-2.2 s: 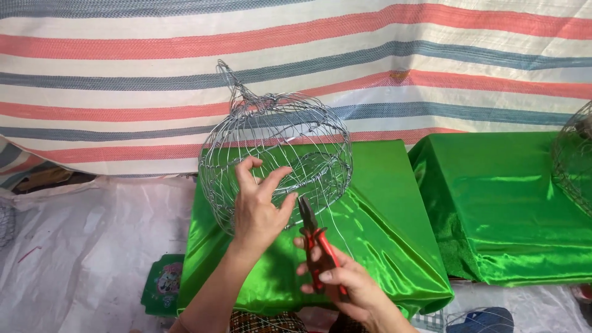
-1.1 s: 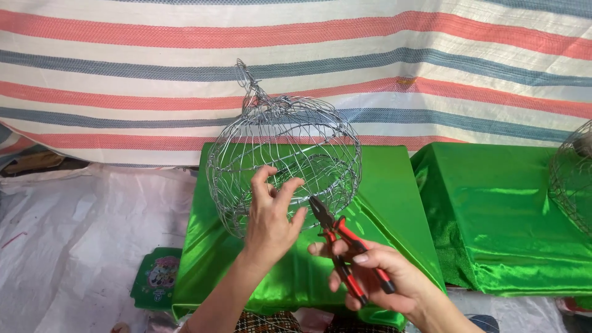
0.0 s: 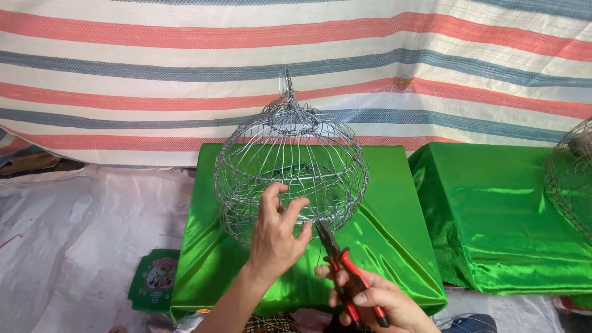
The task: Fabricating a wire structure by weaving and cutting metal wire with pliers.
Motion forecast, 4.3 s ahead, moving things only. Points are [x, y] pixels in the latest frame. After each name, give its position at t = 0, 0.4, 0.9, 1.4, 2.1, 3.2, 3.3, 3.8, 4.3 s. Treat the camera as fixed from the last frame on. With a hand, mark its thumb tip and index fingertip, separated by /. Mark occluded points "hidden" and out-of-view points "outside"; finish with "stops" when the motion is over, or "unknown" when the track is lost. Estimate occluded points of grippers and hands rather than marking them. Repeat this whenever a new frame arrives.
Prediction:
red-handled pliers: [344, 266] [348, 266] [342, 266] [334, 279] [321, 279] [330, 288] [338, 279] [328, 272] [328, 272]
left hand: [307, 221]/[305, 202] [304, 225]/[309, 208] [300, 229]/[306, 215] [298, 245]/[303, 240] [293, 243]/[303, 241] [289, 240]/[291, 241] [289, 235]/[282, 230] [306, 226]/[283, 206] [301, 224]/[293, 208]
right hand: [358, 301]/[342, 285] [375, 287]/[351, 278] [371, 280]/[347, 278] [355, 287]/[326, 281] [338, 294]/[334, 294] [325, 321]/[315, 306] [328, 316]/[319, 299] [327, 300]/[314, 289] [319, 306]/[309, 295]

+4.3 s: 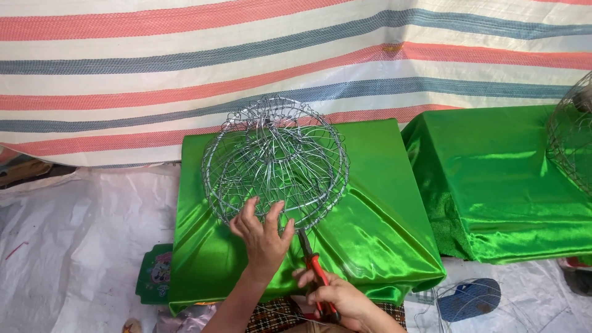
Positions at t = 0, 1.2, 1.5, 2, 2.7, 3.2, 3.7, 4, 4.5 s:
dome-shaped wire cage: [276, 166] [275, 167] [258, 148] [251, 138] [249, 136] [248, 132] [248, 133] [246, 129] [269, 163]
red-handled pliers: [315, 267] [372, 218] stops
left hand: [290, 217]/[279, 202] [283, 225]/[292, 221] [265, 188]/[272, 182] [254, 171]/[261, 162] [251, 171]/[257, 162] [258, 157]/[250, 154] [256, 155]/[251, 154] [255, 155]/[250, 155] [277, 223]/[279, 221]
right hand: [313, 299]/[303, 288] [331, 232]/[337, 225] [308, 205]/[313, 193] [288, 183]/[295, 176] [276, 189]/[309, 150] [261, 324]/[260, 318] [277, 325]/[277, 323] [281, 327]/[281, 323] [324, 307]/[322, 312]

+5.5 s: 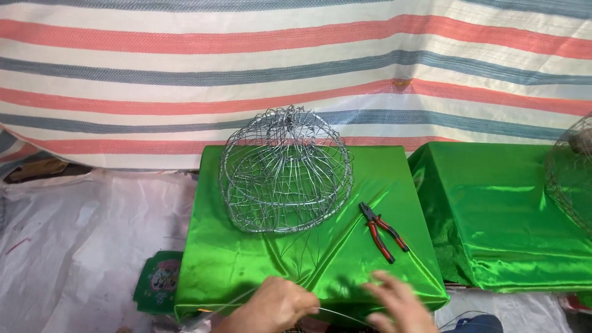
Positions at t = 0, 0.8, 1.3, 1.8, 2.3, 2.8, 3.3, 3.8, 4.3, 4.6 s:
dome-shaped wire cage: [286, 171] [286, 171] [286, 171] [286, 171] [286, 171] [288, 166] [288, 161] [291, 133] [272, 147] [282, 148]
long metal wire strand: [319, 309] [307, 279] [294, 263] [330, 295] [329, 290] [332, 272] [337, 266] [340, 228] [321, 222] [323, 225]
left hand: [313, 306]/[311, 311] [294, 284]/[297, 280] [261, 269]/[260, 264] [313, 276]/[313, 273] [277, 245]/[269, 239] [280, 231]/[290, 220] [281, 217]/[288, 208] [291, 149]/[294, 134] [272, 150]/[262, 139] [276, 151]/[269, 149]
right hand: [371, 316]/[367, 289] [331, 324]/[329, 300] [353, 278]/[341, 272] [338, 303]/[337, 303] [362, 305]/[356, 313] [382, 309]/[374, 321] [380, 302]/[370, 313] [362, 256]/[355, 266] [343, 243]/[336, 254] [342, 244]/[335, 255]

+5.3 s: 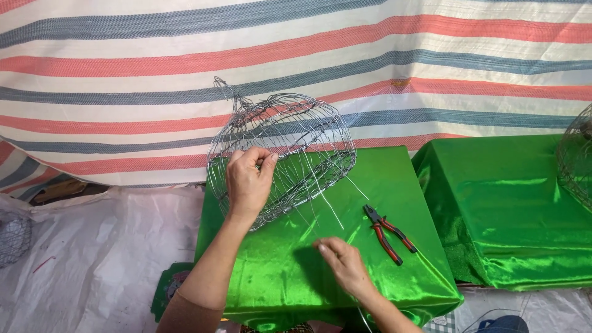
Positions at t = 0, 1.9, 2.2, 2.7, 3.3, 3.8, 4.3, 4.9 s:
dome-shaped wire cage: [281, 157] [316, 209] [322, 216] stops
red-handled pliers: [386, 230] [386, 230] [386, 230] [386, 230] [402, 220] [503, 210] [305, 226] [270, 176]
long metal wire strand: [317, 239] [339, 296] [317, 299] [324, 293] [284, 274] [319, 194] [323, 170] [312, 144]
left hand: [273, 157]/[270, 161] [320, 286]/[321, 285] [314, 302]/[315, 294] [285, 293]/[286, 292] [235, 292]/[238, 282] [250, 206]/[252, 204] [257, 187]/[257, 185] [245, 160]/[248, 162]
right hand: [321, 247]/[313, 246] [368, 315]/[358, 321] [326, 311]/[330, 320] [385, 272]/[376, 260] [396, 232]/[405, 218] [518, 224]/[506, 216] [308, 267]/[292, 228] [269, 213]/[261, 189]

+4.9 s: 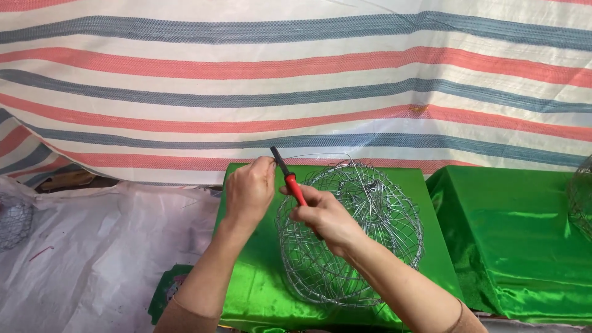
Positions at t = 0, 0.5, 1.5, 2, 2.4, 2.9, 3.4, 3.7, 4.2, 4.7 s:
red-handled pliers: [291, 183] [265, 202] [251, 225] [337, 247] [312, 236] [310, 245] [310, 249] [309, 250] [318, 260] [282, 237]
long metal wire strand: [338, 155] [316, 165] [293, 172] [305, 197] [288, 209] [285, 233] [281, 242] [281, 246] [279, 267] [274, 271]
short cut wire pieces: hidden hidden hidden hidden [251, 223] [247, 213] [254, 220] [254, 225] [231, 220] [236, 228]
left hand: [270, 165]/[272, 167] [273, 175]/[274, 174] [246, 190]/[248, 191] [256, 212]/[264, 212] [232, 198]/[232, 185] [222, 206]/[227, 188] [212, 210]/[214, 190] [211, 210]/[211, 201] [184, 192]/[184, 192] [211, 192]/[213, 186]
right hand: [291, 219]/[283, 195] [263, 226]/[261, 214] [253, 244]/[259, 225] [327, 256]/[334, 237] [299, 257]/[304, 221] [302, 270]/[300, 236] [297, 279]/[292, 242] [299, 286]/[291, 246] [302, 283]/[295, 261] [278, 270]/[269, 247]

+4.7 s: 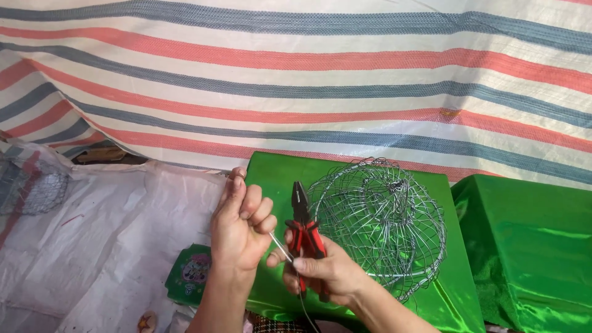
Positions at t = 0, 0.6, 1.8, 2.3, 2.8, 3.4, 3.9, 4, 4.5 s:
red-handled pliers: [304, 233] [304, 247] [309, 303] [283, 274] [280, 270] [291, 266] [277, 272] [277, 272] [258, 260]
long metal wire strand: [294, 266] [291, 270] [296, 249] [294, 251] [296, 246] [302, 242] [307, 257] [307, 258] [303, 268]
short cut wire pieces: [259, 220] [248, 214] [229, 207] [219, 216] [207, 232] [210, 234] [197, 260] [198, 256] [201, 251]
left hand: [237, 182]/[239, 176] [231, 188]/[229, 182] [203, 198]/[223, 204] [188, 213]/[210, 214] [172, 241]/[200, 242] [176, 243]/[205, 245] [178, 269]/[202, 269] [179, 261]/[202, 258] [211, 235]/[224, 235]
right hand: [297, 266]/[288, 241] [288, 264]/[287, 249] [300, 331]/[296, 322] [276, 301]/[267, 286] [275, 284]/[261, 284] [283, 281]/[272, 277] [274, 297]/[266, 283] [273, 294]/[269, 284] [252, 274]/[252, 281]

